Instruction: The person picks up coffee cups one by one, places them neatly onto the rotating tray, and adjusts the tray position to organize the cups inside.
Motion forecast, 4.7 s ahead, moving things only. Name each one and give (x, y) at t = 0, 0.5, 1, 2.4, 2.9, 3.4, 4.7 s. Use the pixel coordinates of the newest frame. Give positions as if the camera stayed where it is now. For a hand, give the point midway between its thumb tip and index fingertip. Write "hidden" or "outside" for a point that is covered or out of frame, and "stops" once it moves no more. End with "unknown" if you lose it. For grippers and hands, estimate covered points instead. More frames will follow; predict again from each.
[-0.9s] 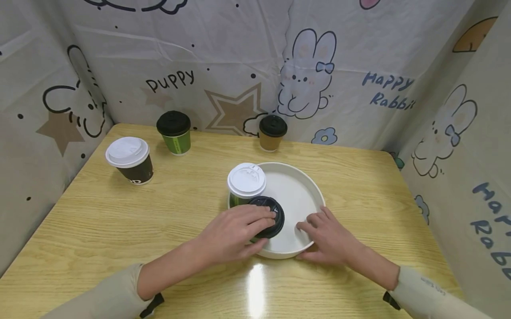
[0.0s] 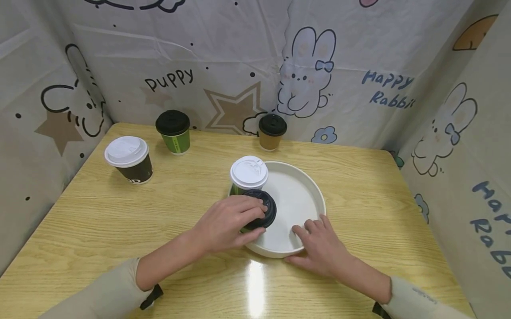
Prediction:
green cup with white lid: (248, 178) (251, 174) (255, 171) (259, 168) stops
green cup with black lid: (257, 214) (253, 209) (251, 206) (248, 201) stops
left hand: (258, 222) (256, 218) (251, 213) (247, 208) (246, 207) (245, 208) (183, 153)
right hand: (284, 242) (280, 245) (275, 247) (271, 248) (287, 245) (292, 241) (291, 241)

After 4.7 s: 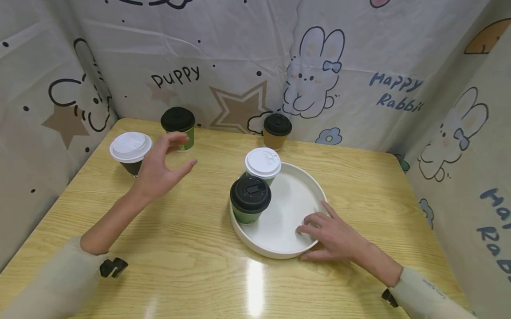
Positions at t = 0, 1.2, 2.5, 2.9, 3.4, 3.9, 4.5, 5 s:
black cup with white lid: (133, 154) (133, 154) (135, 156) (135, 155) (141, 157) (159, 163) (184, 174) (207, 189)
left hand: (188, 151) (110, 155) (126, 156) (131, 154) (136, 154) (153, 160) (179, 174) (201, 190)

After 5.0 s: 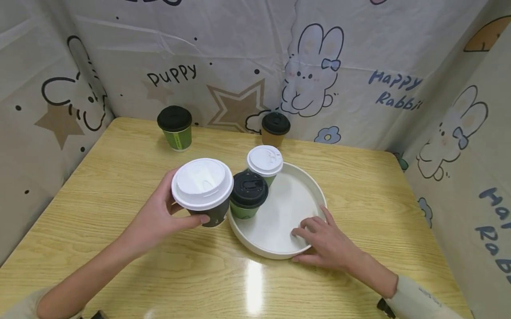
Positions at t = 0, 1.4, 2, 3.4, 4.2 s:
black cup with white lid: (204, 191) (253, 217) (266, 223) stops
left hand: (198, 191) (245, 214) (258, 219) (260, 222) (256, 224)

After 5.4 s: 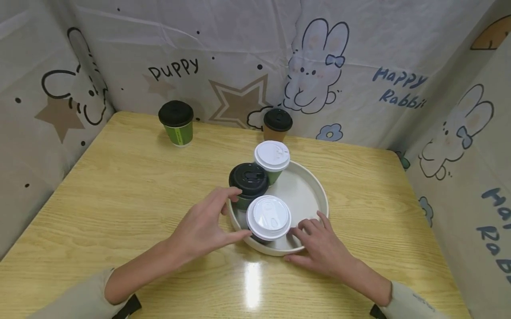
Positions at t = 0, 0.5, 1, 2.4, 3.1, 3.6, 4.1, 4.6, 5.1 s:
green cup with white lid: (271, 162) (271, 162) (271, 162) (271, 162) (271, 162) (273, 162) (279, 162) (283, 163) (286, 163)
green cup with black lid: (248, 186) (248, 186) (248, 186) (248, 186) (248, 186) (249, 185) (250, 179) (252, 174) (254, 172)
black cup with white lid: (267, 221) (267, 221) (268, 221) (269, 221) (267, 220) (267, 220) (262, 216) (259, 212) (256, 210)
left hand: (241, 212) (269, 222) (276, 229) (274, 227) (272, 227) (271, 226) (263, 223) (258, 219) (255, 216)
right hand: (282, 244) (282, 244) (281, 243) (297, 233) (299, 227) (298, 226) (294, 232) (292, 234) (289, 236)

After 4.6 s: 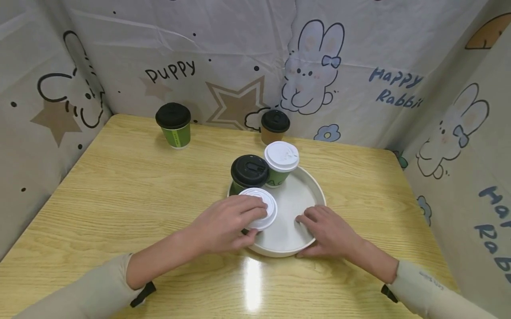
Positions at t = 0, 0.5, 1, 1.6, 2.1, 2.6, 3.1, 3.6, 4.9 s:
green cup with white lid: (280, 164) (283, 164) (288, 165) (292, 166) (293, 167) (298, 169) stops
green cup with black lid: (249, 175) (251, 173) (254, 168) (258, 165) (259, 165) (264, 163) stops
black cup with white lid: (256, 214) (254, 211) (250, 205) (248, 199) (248, 198) (248, 198) (247, 198) (247, 197) (246, 191)
left hand: (256, 220) (252, 217) (247, 212) (250, 207) (249, 205) (249, 205) (248, 204) (248, 204) (170, 138)
right hand: (290, 235) (288, 237) (283, 241) (279, 245) (278, 245) (283, 244) (293, 237) (292, 238) (289, 240)

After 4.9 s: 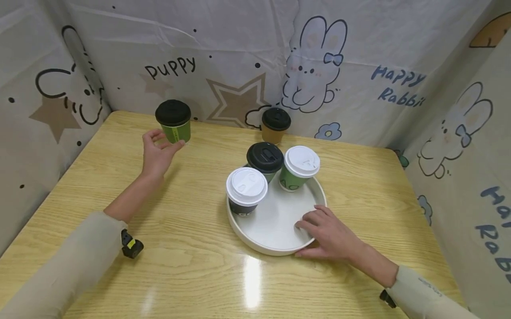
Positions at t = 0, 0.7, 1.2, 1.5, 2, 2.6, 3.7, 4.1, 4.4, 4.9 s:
green striped cup with black lid: (174, 122) (174, 122) (174, 122) (175, 122) (174, 122) (178, 128) (181, 156) (185, 172) (204, 185) (238, 205)
left hand: (170, 136) (163, 128) (165, 123) (168, 123) (170, 122) (172, 127) (174, 153) (179, 169) (197, 182) (230, 201)

